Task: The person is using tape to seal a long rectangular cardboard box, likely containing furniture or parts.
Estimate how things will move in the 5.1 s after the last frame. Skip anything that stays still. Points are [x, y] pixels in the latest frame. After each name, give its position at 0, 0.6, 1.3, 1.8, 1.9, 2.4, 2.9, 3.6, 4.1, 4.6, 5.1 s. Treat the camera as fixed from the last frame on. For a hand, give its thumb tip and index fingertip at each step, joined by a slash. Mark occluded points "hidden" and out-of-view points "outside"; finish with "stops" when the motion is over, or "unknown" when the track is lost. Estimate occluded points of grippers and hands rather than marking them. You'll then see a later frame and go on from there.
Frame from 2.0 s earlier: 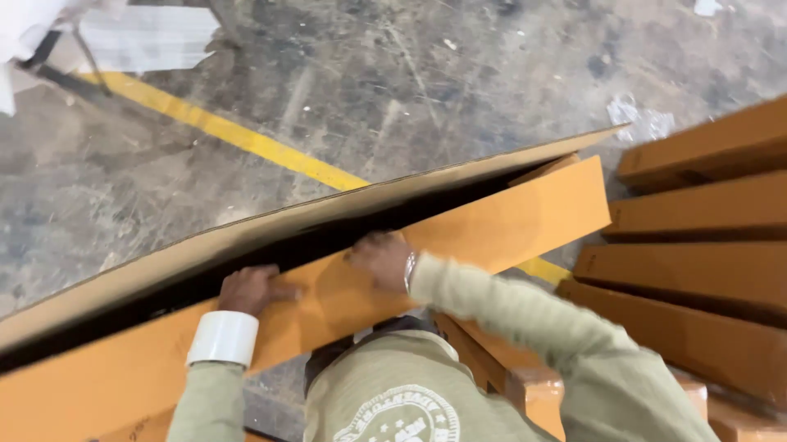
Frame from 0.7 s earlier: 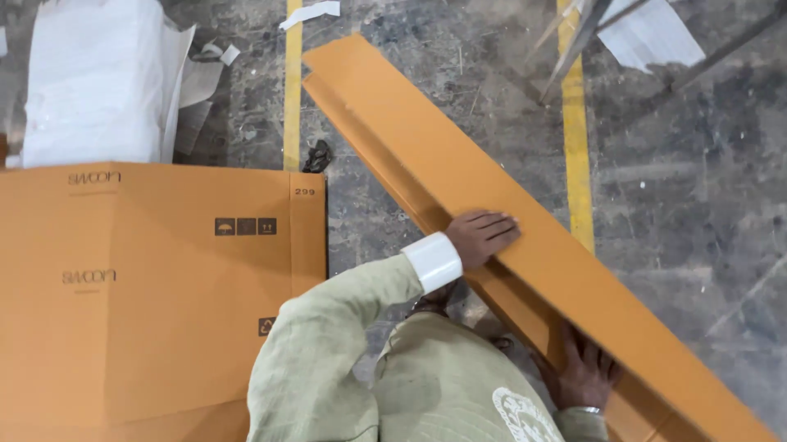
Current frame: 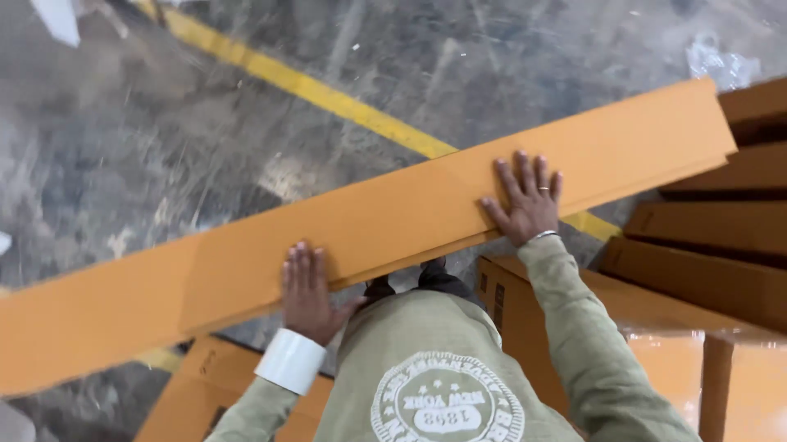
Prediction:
long orange cardboard box: [350, 233] [440, 197] [504, 164] [494, 172] [477, 176] [385, 206] [376, 204] [390, 173] [378, 184] [379, 188] [510, 160]
roll of clear packing tape: [291, 361] [448, 236] [536, 181] [529, 183] [516, 178] [578, 92] [602, 94] [613, 95] [628, 110] stops
left hand: [365, 291]/[334, 242] [528, 240]/[523, 153] [584, 192]/[604, 107] [576, 185]/[601, 105] [575, 181]/[590, 107] [607, 86]/[620, 81] [592, 71]/[572, 78] [597, 65]/[585, 66] [581, 65]/[558, 61] [583, 74]/[554, 68] [594, 77]/[597, 91]
right hand: [486, 195]/[505, 156] [629, 146]/[682, 127] [673, 123]/[706, 113] [635, 106]/[648, 76] [638, 106]/[649, 81] [578, 125]/[621, 93] [582, 121]/[638, 94] [592, 123]/[660, 91] [614, 123]/[648, 89] [616, 120]/[648, 87] [603, 119]/[640, 95]

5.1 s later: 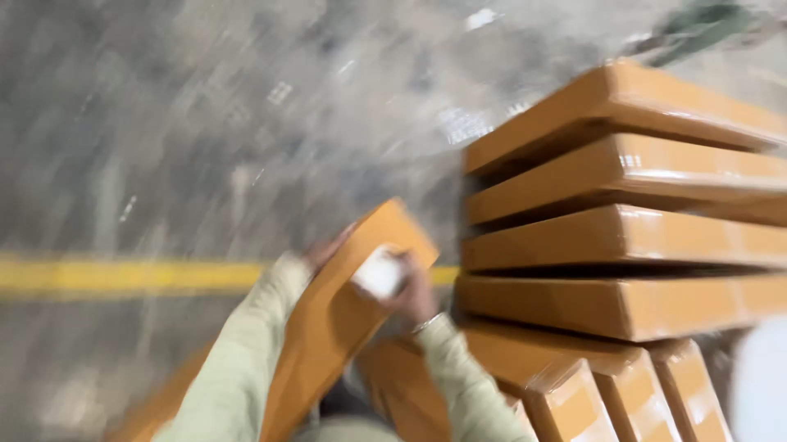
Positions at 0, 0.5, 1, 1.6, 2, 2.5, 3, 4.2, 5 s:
long orange cardboard box: [307, 356] [342, 317] outside outside outside outside [200, 439] [220, 434] [205, 435]
roll of clear packing tape: [380, 274] [392, 278] [396, 277] [417, 310] [400, 305] [414, 339] [428, 337] [394, 313] [404, 317]
left hand: [353, 238]/[367, 236] [346, 232]/[359, 238] [397, 338]/[347, 278] [387, 327]/[341, 275] [418, 328]/[408, 298] [422, 314]/[419, 309] [417, 301]/[427, 278] [381, 232]/[354, 236] [373, 221]/[340, 237]
right hand: [367, 293]/[387, 260] [374, 293]/[392, 259] [403, 278]/[400, 254] [414, 314]/[412, 309] [398, 309]/[395, 301] [415, 316]/[414, 303] [434, 331]/[429, 320] [399, 310]/[404, 297] [418, 316]/[418, 299]

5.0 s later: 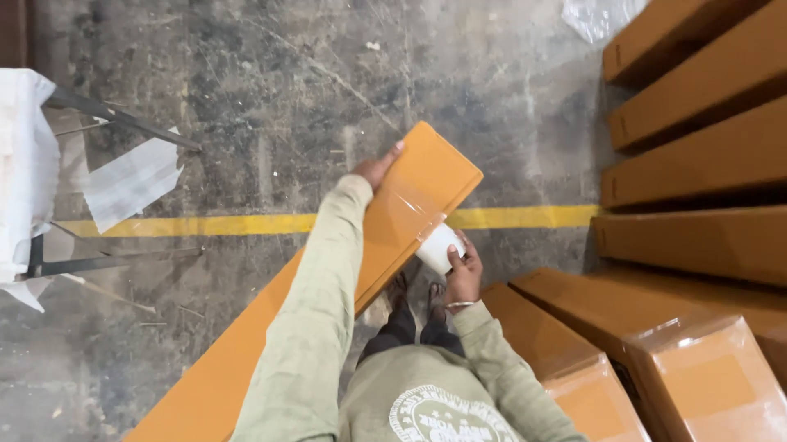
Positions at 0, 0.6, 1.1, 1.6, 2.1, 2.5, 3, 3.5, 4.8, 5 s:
long orange cardboard box: [264, 325] [213, 370] [187, 406] [196, 405] [227, 396] [218, 402] [185, 403] [185, 403] [235, 361] [213, 379]
roll of clear packing tape: [439, 248] [434, 257] [261, 386] [200, 440] [246, 425] [245, 427] [225, 421] [248, 426] outside [317, 431]
left hand: [399, 148]/[383, 170] [422, 286]/[401, 240] [241, 358]/[245, 354] [190, 332]/[190, 325] [225, 326]/[226, 319] [221, 329]/[259, 321] [218, 432]/[182, 388] [217, 430]/[171, 388] [293, 388]/[293, 378] [285, 402]/[295, 382]
right hand: [452, 247]/[458, 230] [437, 257]/[433, 237] [276, 406]/[264, 343] outside/[205, 404] [237, 434]/[257, 401] outside/[266, 410] [219, 433]/[237, 402] [246, 431]/[248, 420] outside/[298, 438] [313, 432]/[321, 409]

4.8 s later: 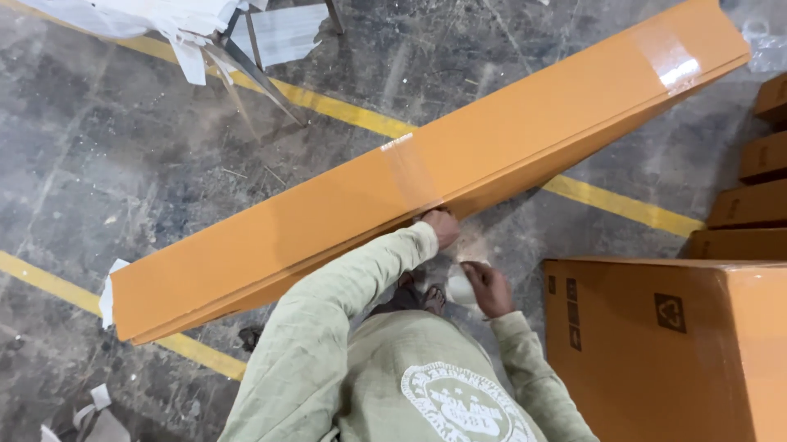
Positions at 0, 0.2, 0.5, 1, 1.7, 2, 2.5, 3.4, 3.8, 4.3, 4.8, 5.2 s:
long orange cardboard box: [418, 178] [416, 173] [429, 162] [438, 160] [431, 151] [403, 167] [353, 186] [327, 172] [322, 177] [306, 192] [256, 185] [248, 192]
roll of clear packing tape: [464, 284] [475, 267] [440, 225] [438, 239] [432, 225] [428, 235] [299, 282] [182, 303] [212, 307] [199, 308] [208, 303] [241, 291]
left hand: [447, 231]/[444, 225] [454, 230]/[469, 216] [428, 136]/[416, 125] [425, 131]/[410, 136] [441, 189]/[430, 148] [417, 266]/[398, 216] [274, 260]/[278, 262] [210, 216]/[214, 215] [206, 226]/[227, 216] [204, 286]/[197, 243] [175, 300]/[145, 237] [181, 318]/[181, 282]
right hand: [465, 267]/[464, 262] [476, 263]/[480, 251] [450, 226]/[456, 210] [451, 235]/[457, 227] [446, 223]/[450, 209] [443, 234]/[448, 219] [304, 294]/[314, 231] [176, 306]/[200, 278] [207, 313]/[232, 295] [192, 315]/[218, 296] [202, 307]/[209, 301] [233, 296]/[242, 291]

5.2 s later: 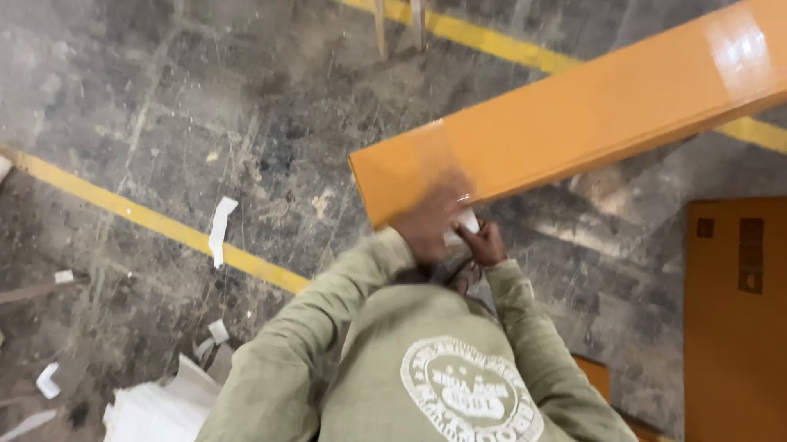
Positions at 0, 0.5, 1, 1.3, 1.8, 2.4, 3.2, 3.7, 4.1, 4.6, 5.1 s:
long orange cardboard box: [652, 86] [672, 93] [677, 101] [647, 115] [616, 119] [717, 67] [686, 33] [557, 96] [557, 90] [544, 103] [539, 122]
roll of clear packing tape: [464, 225] [458, 267] [490, 286] [471, 240] [464, 238] [454, 248] [466, 217] [400, 279] [394, 273] [398, 275] [408, 280]
left hand: [463, 245]/[472, 204] [474, 237]/[473, 233] [474, 245]/[486, 227] [472, 138]/[456, 128] [461, 130]/[441, 135] [448, 143]/[457, 151] [446, 177]/[443, 150] [358, 169]/[354, 173] [366, 174]/[356, 177] [350, 202]/[361, 185] [356, 203]/[364, 186]
right hand: [458, 229]/[461, 225] [469, 243]/[470, 234] [486, 280]/[487, 269] [489, 251]/[496, 232] [476, 241]/[484, 231] [469, 244]/[474, 232] [470, 229]/[485, 184] [399, 291]/[390, 271] [393, 283]/[386, 264] [398, 276]/[392, 262] [406, 278]/[396, 271]

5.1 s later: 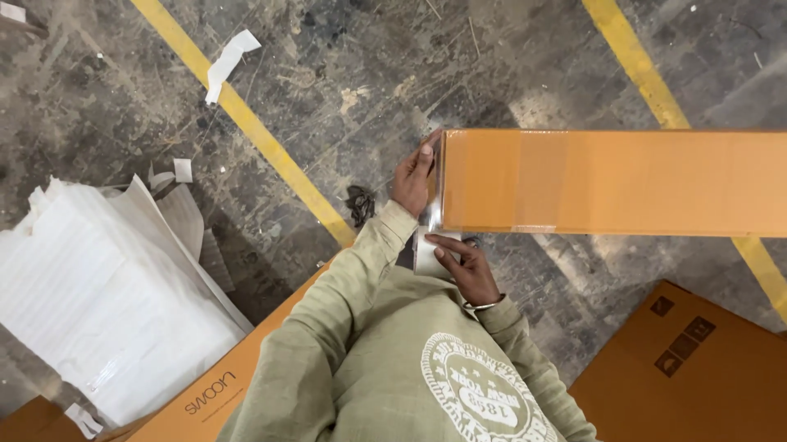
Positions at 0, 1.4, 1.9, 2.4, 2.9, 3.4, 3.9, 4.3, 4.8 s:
long orange cardboard box: [676, 182] [717, 198] [732, 213] outside outside outside outside outside outside
roll of clear packing tape: [437, 253] [435, 234] [554, 267] outside outside outside outside outside outside
left hand: [427, 149]/[439, 133] [431, 214]/[456, 201] [449, 243]/[457, 202] [458, 217]/[455, 199] [460, 221]/[454, 214] [460, 217]/[455, 219] [450, 215]/[444, 216] [448, 210]/[439, 214] [444, 197]/[433, 202]
right hand: [437, 250]/[428, 237] [426, 256]/[447, 230] [545, 294]/[539, 287] outside/[785, 321] outside outside outside outside outside

